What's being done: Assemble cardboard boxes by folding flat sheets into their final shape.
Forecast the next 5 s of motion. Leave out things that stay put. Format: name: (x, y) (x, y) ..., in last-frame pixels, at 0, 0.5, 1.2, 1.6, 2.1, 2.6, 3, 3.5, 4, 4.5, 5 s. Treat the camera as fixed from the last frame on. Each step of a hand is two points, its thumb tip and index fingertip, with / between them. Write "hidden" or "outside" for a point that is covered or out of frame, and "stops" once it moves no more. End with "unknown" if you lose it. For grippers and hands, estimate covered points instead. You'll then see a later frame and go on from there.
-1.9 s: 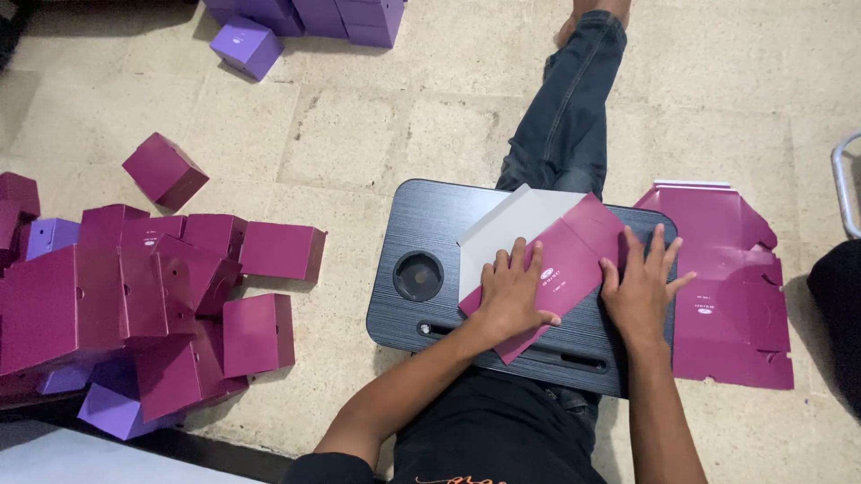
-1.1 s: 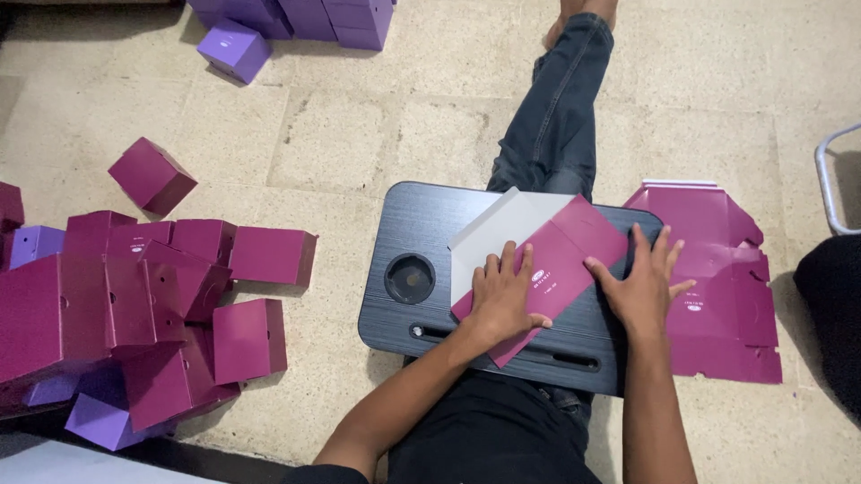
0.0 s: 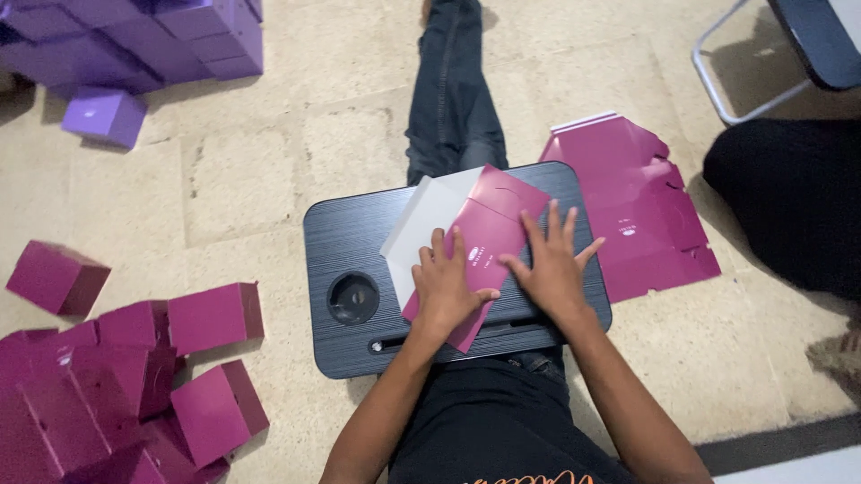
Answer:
magenta cardboard box sheet with white inside: (465, 250) (463, 245) (461, 246) (473, 248) (467, 252) (466, 252) (465, 251) (477, 249) (515, 232) (500, 236) (470, 253)
left hand: (500, 298)/(456, 229) (501, 293)/(457, 228) (506, 296)/(458, 232) (506, 305)/(467, 235) (500, 304)/(462, 233) (501, 303)/(463, 233) (498, 302)/(461, 233) (484, 278)/(464, 220) (473, 291)/(482, 303) (428, 274)/(430, 291) (401, 250)/(417, 251)
right hand: (503, 261)/(522, 213) (497, 257)/(522, 205) (502, 230)/(522, 187) (506, 252)/(534, 187) (499, 270)/(520, 204) (516, 233)/(519, 207) (498, 262)/(517, 209) (545, 220)/(539, 198) (593, 232)/(584, 215) (564, 246)/(592, 212) (534, 263)/(546, 276)

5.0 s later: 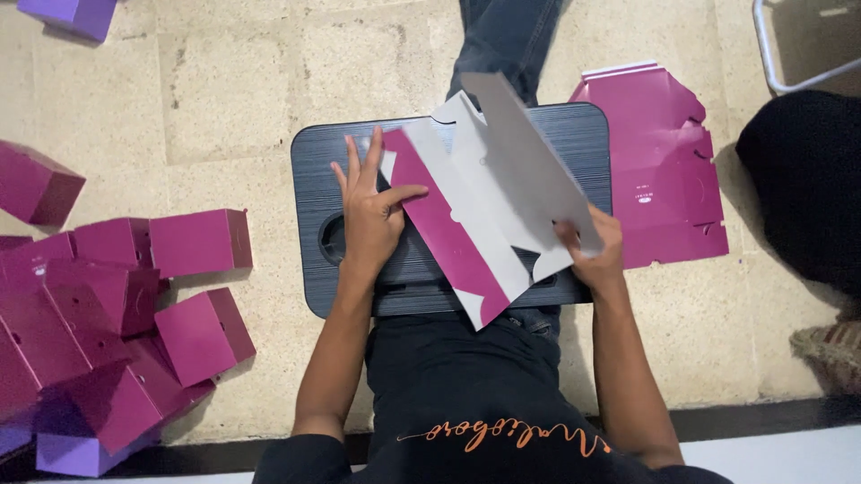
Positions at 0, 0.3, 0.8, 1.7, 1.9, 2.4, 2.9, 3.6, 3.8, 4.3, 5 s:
magenta cardboard box sheet with white inside: (484, 202) (467, 190) (446, 188) (462, 193) stops
left hand: (409, 190)/(427, 193) (412, 168)/(433, 170) (419, 187)/(417, 149) (496, 229)/(460, 167) stops
right hand: (551, 220)/(561, 235) (526, 253)/(518, 246) (496, 255)/(484, 232) (504, 268)/(496, 261) (506, 265)/(499, 260) (512, 248)/(506, 241) (518, 219)/(512, 208) (533, 170)/(526, 158) (529, 178)/(525, 156) (509, 235)/(517, 190) (514, 220)/(519, 187)

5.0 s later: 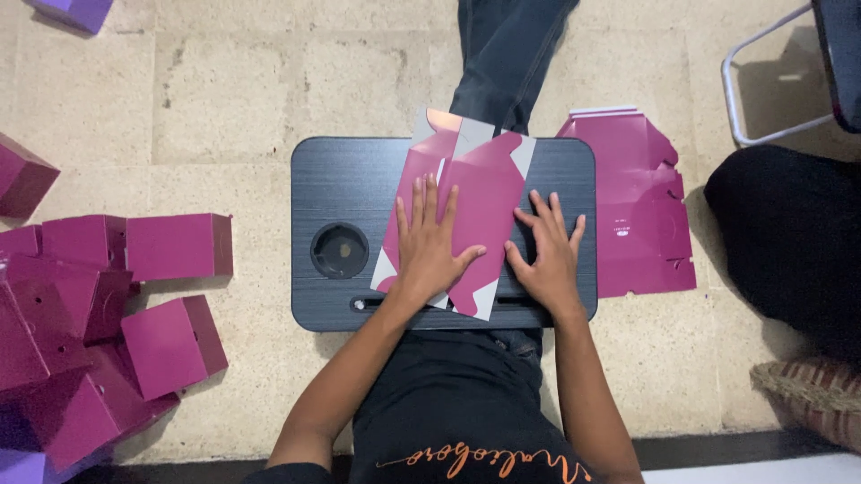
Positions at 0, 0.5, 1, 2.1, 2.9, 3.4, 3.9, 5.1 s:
magenta cardboard box sheet with white inside: (453, 212) (454, 213) (462, 205) (519, 202) (515, 179) (514, 168) (511, 159) (511, 169)
left hand: (487, 250)/(455, 187) (486, 249)/(455, 185) (473, 227)/(471, 156) (451, 297)/(464, 287) (468, 282)/(459, 271) (492, 273)/(510, 217) (493, 281)/(495, 244) (487, 283)/(491, 246)
right hand: (506, 244)/(512, 213) (505, 244)/(513, 216) (496, 244)/(511, 213) (520, 247)/(529, 251) (535, 252)/(543, 250) (502, 263)/(508, 254) (497, 268)/(503, 257) (510, 251)/(522, 265)

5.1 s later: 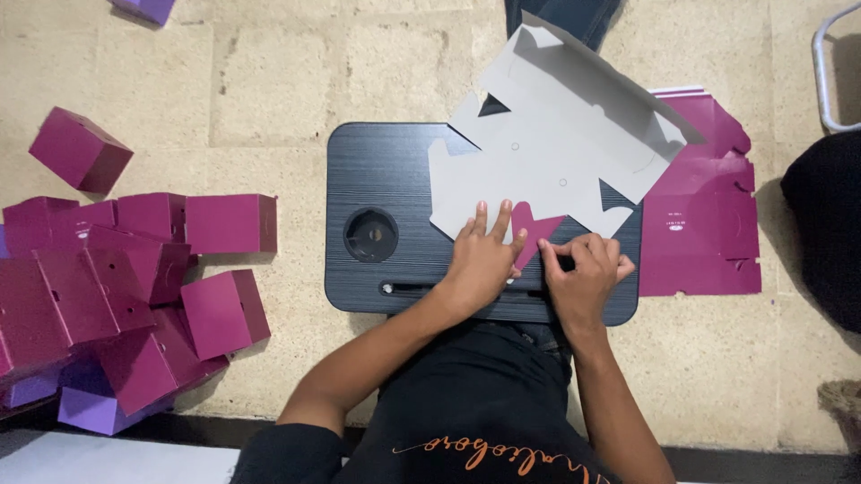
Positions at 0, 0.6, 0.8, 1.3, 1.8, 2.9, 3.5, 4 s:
magenta cardboard box sheet with white inside: (549, 155) (549, 155) (548, 155) (550, 156) (556, 151) (549, 162) (548, 169) (544, 173)
left hand: (517, 274)/(524, 236) (519, 272)/(525, 235) (521, 272)/(526, 235) (521, 272)/(529, 234) (525, 258)/(526, 227) (528, 275)/(532, 227) (526, 260)/(524, 241) (527, 237)/(538, 204)
right hand: (544, 241)/(555, 257) (568, 210)/(575, 226) (564, 216)/(570, 232) (551, 240)/(560, 256) (534, 251)/(545, 268) (550, 233)/(561, 242) (545, 245)/(576, 217) (537, 246)/(574, 222)

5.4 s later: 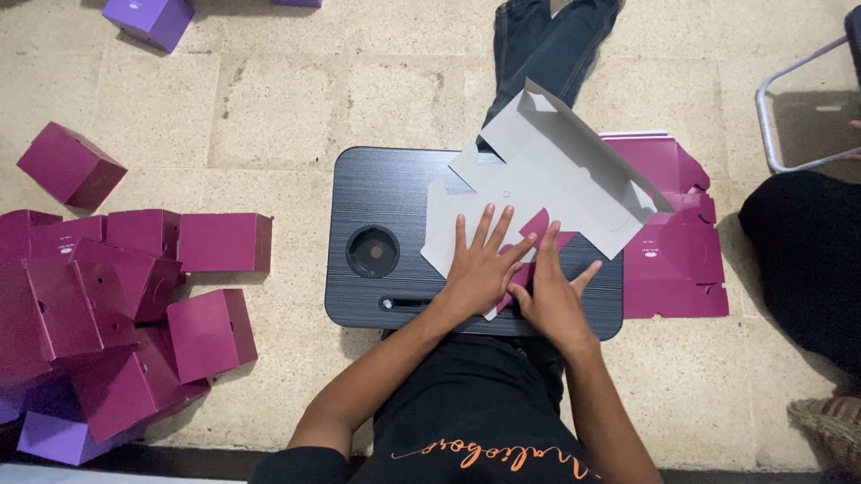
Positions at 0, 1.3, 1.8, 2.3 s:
magenta cardboard box sheet with white inside: (538, 195) (541, 199) (542, 200) (525, 211)
left hand: (523, 264)/(536, 236) (528, 270)/(538, 236) (517, 271)/(522, 242) (480, 283)/(496, 260)
right hand: (509, 290)/(553, 221) (509, 292)/(563, 222) (503, 304)/(523, 243) (573, 261)/(604, 219)

